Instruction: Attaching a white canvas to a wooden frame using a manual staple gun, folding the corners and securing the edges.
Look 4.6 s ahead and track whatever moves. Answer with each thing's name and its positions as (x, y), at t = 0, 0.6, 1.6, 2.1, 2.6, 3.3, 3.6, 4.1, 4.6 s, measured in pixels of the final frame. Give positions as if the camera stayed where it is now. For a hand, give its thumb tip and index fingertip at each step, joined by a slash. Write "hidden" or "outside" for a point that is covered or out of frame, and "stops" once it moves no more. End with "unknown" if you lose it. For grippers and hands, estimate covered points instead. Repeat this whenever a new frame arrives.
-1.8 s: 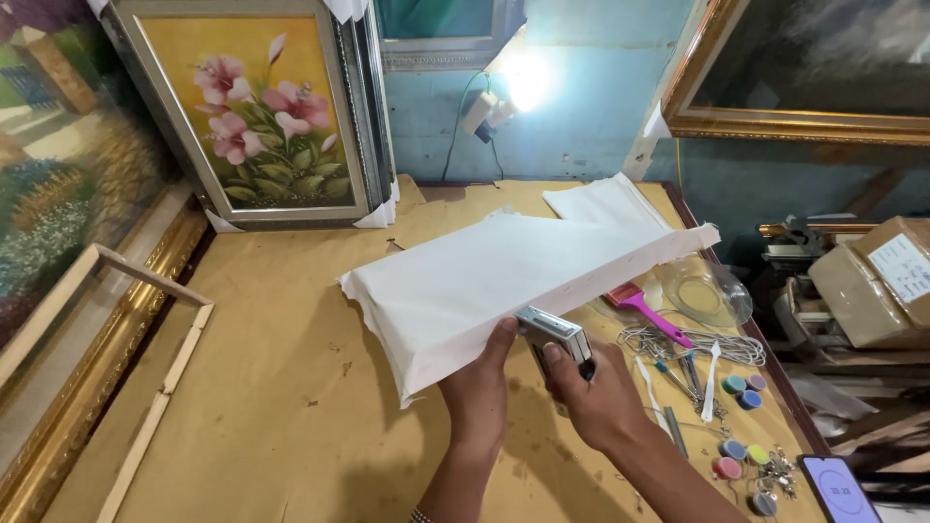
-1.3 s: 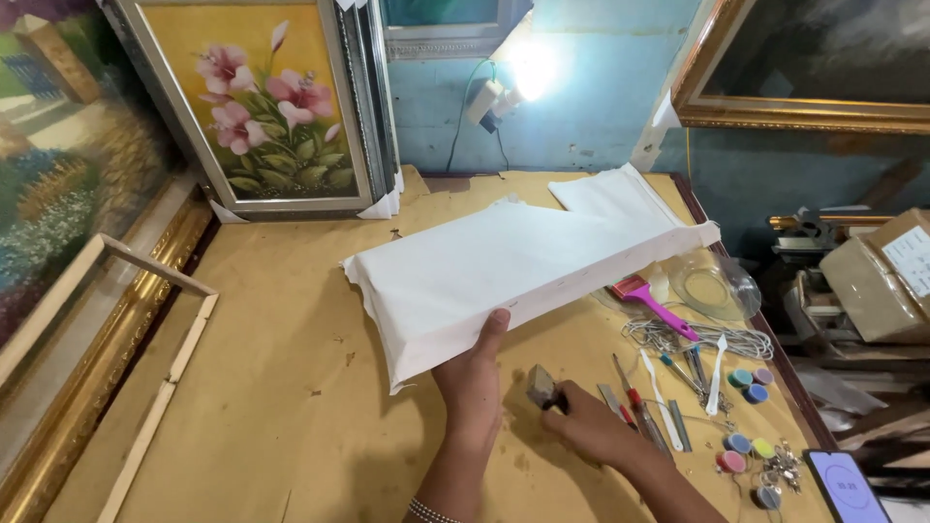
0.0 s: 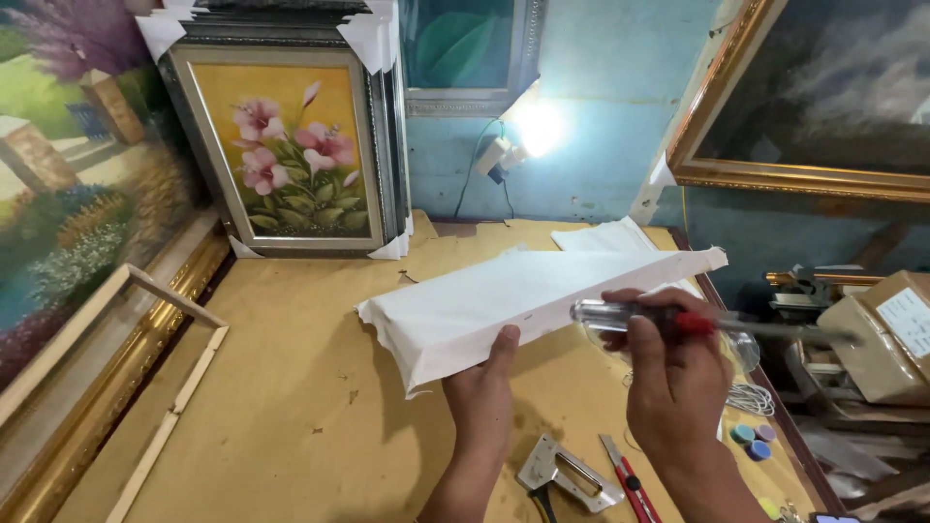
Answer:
white canvas on wooden frame: (516, 301) (514, 305) (512, 305) (515, 308) (510, 309) (507, 316) (510, 325) (527, 307) (523, 307)
screwdriver with clear and red handle: (683, 321) (672, 361) (683, 351) (693, 366) (650, 340) (664, 385) (649, 448) (650, 452) (651, 459)
left hand: (509, 330)/(479, 307) (519, 322)/(486, 312) (509, 324)/(488, 316) (514, 324)/(487, 314) (512, 318)/(485, 312) (512, 339)/(455, 321) (525, 354)/(494, 345) (528, 391)/(515, 362) (490, 390)/(504, 373)
right hand: (642, 316)/(646, 308) (624, 343)/(644, 330) (637, 327)/(658, 311) (637, 338)/(658, 323) (581, 322)/(602, 315) (648, 399)/(653, 401) (641, 463)/(661, 476) (576, 324)/(571, 345) (514, 370)/(527, 403)

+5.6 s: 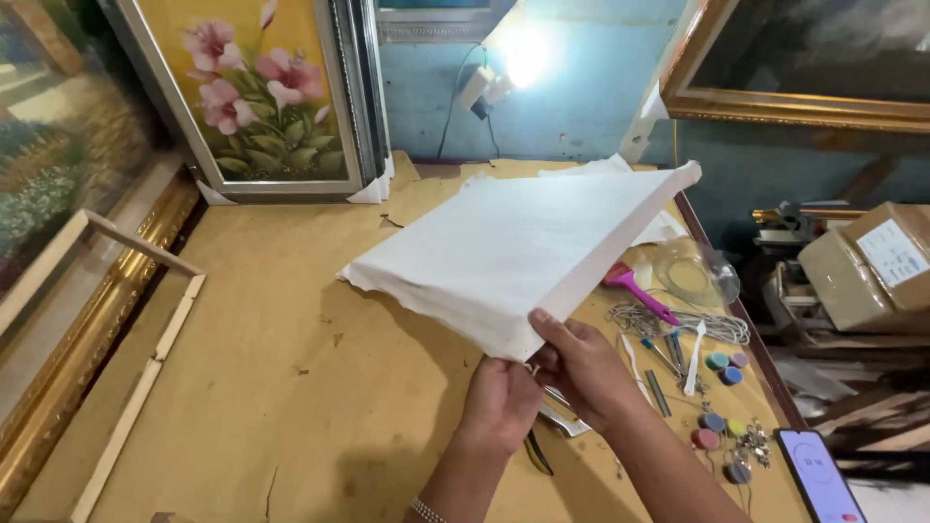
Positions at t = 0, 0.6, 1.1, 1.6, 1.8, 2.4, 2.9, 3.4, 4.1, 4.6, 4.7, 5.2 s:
white canvas on wooden frame: (520, 247) (521, 234) (508, 221) (504, 224) (504, 220) (501, 213) (500, 210) (501, 235) (491, 235) (476, 240) stops
silver staple gun: (557, 418) (557, 418) (557, 418) (557, 418) (528, 399) (596, 307) (549, 324) (606, 354) (562, 330) (531, 327) (527, 321) (521, 314)
left hand: (529, 345)/(533, 303) (546, 375)/(542, 311) (536, 325)/(526, 288) (514, 293)/(507, 291) (514, 293)/(509, 285) (512, 288)/(508, 287) (507, 281)/(486, 288) (502, 296)/(499, 290) (481, 290)/(481, 283) (470, 280)/(437, 268) (473, 282)/(439, 272) (472, 284)/(458, 274)
right hand: (534, 316)/(540, 341) (518, 332)/(522, 348) (501, 337)/(495, 343) (533, 373)/(538, 389) (508, 444)/(544, 403) (593, 324)/(576, 335) (524, 331)/(550, 372) (630, 283)/(588, 354) (562, 312)/(557, 333) (533, 316)/(530, 347) (527, 310)/(522, 349) (510, 304)/(536, 354)

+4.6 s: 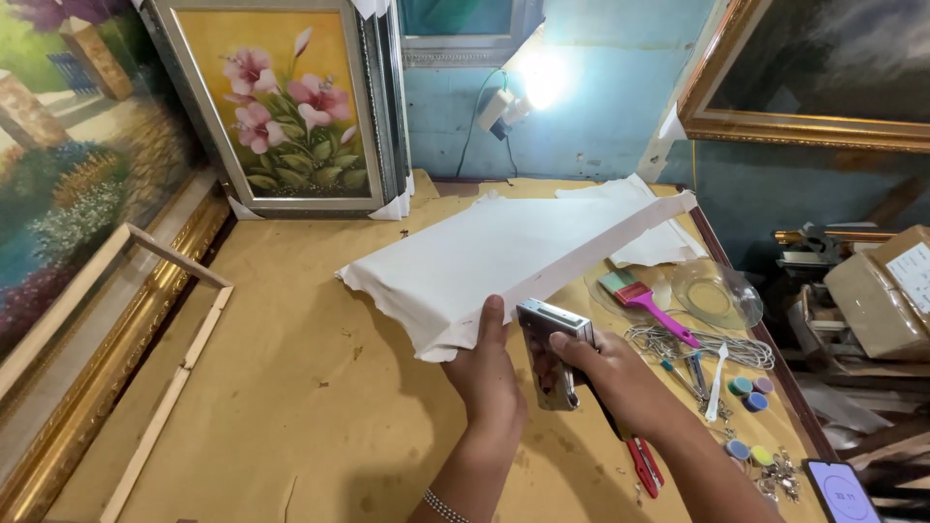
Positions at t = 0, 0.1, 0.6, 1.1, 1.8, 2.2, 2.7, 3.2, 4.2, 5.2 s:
silver staple gun: (554, 349) (550, 343) (543, 336) (562, 384) (561, 421) stops
left hand: (491, 301)/(458, 287) (494, 302)/(461, 291) (493, 304)/(479, 293) (477, 302)/(445, 289) (518, 338)/(533, 328) (512, 338)/(518, 320) (501, 318)/(491, 325) (501, 315)/(520, 317) (509, 306)/(521, 303) (507, 309)/(518, 307)
right hand: (553, 337)/(549, 368) (548, 331)/(542, 370) (530, 325)/(556, 375) (563, 330)/(543, 376) (555, 350)/(563, 349) (512, 324)/(518, 323) (518, 331)/(530, 339) (517, 330)/(522, 334) (531, 318)/(533, 309) (517, 327)/(526, 316)

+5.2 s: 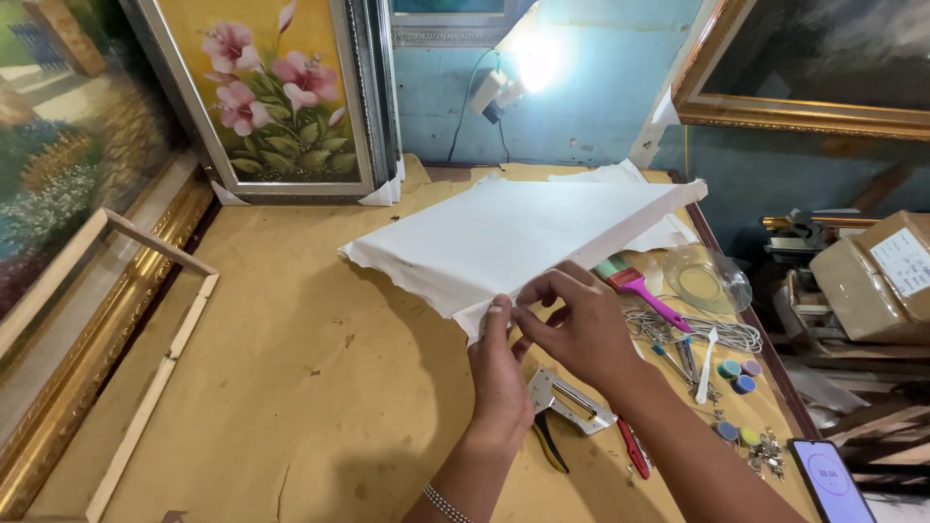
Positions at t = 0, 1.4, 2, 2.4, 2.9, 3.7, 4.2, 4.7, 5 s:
white canvas on wooden frame: (506, 240) (505, 235) (506, 238) (508, 241) (506, 239) (468, 273) (435, 316) (463, 310) (423, 301)
left hand: (508, 293)/(517, 291) (486, 298)/(505, 293) (502, 287)/(514, 292) (501, 290)/(513, 290) (485, 298)/(493, 296) (355, 330)/(363, 318) (245, 379)/(271, 351) (385, 366)/(402, 351) (434, 385)/(428, 364)
right hand: (516, 311)/(526, 300) (530, 290)/(525, 271) (519, 320)/(525, 294) (536, 285)/(532, 273) (549, 302)/(552, 308) (704, 331)/(649, 346) (541, 308)/(537, 337) (506, 321)/(500, 319) (480, 308)/(455, 344)

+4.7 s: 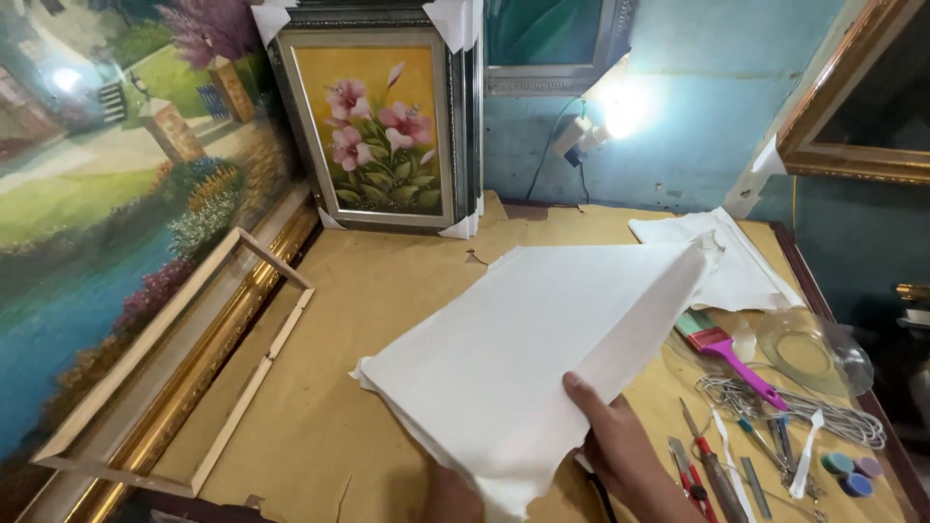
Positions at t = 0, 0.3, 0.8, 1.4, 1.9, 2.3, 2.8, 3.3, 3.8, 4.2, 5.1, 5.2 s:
white canvas on wooden frame: (530, 356) (493, 345) (476, 329) (466, 330) (474, 324) (465, 332) (480, 349) (494, 306) (461, 303) (499, 321) (532, 325) (528, 327)
left hand: (450, 399)/(467, 386) (494, 429)/(490, 405) (365, 375)/(391, 369) (367, 357)/(398, 358) (434, 346)/(442, 328) (458, 375)/(481, 373) (529, 406)/(526, 370) (523, 419)/(535, 385) (426, 357)/(453, 345) (386, 348)/(397, 342) (525, 334)/(529, 344) (524, 332)/(527, 339)
right hand: (572, 376)/(567, 372) (547, 359)/(519, 390) (575, 369)/(563, 356) (590, 334)/(562, 325) (628, 324)/(591, 321) (645, 375)/(608, 381) (568, 376)/(559, 375) (647, 331)/(631, 340) (610, 325)/(600, 327) (596, 365)/(588, 375) (697, 388)/(670, 373) (701, 388)/(674, 370)

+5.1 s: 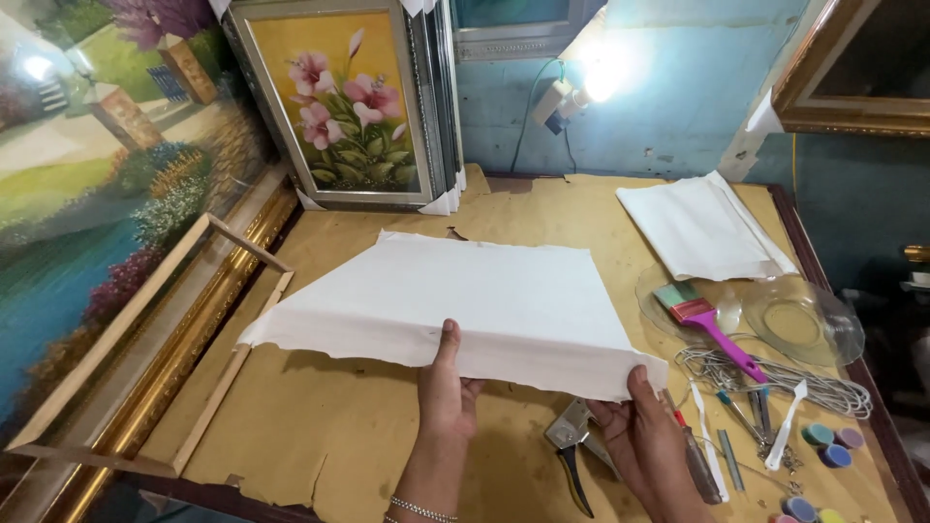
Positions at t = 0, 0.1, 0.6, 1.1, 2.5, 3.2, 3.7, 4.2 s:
white canvas on wooden frame: (468, 308) (463, 310) (414, 288) (394, 293) (389, 284) (356, 304) (359, 305) (371, 305)
silver staple gun: (574, 440) (574, 440) (574, 440) (574, 440) (574, 440) (574, 440) (546, 431) (486, 396)
left hand: (452, 319)/(465, 327) (449, 317)/(461, 323) (447, 359)/(457, 333) (441, 345)/(453, 320) (439, 360)/(454, 335) (412, 314)/(406, 289) (420, 314)/(417, 287) (439, 315)/(434, 296)
right hand: (637, 368)/(616, 352) (639, 368)/(618, 350) (484, 322)/(484, 322) (448, 332)/(459, 338) (444, 327)/(465, 309) (450, 348)/(474, 381) (527, 484)/(573, 434) (500, 404)/(493, 387)

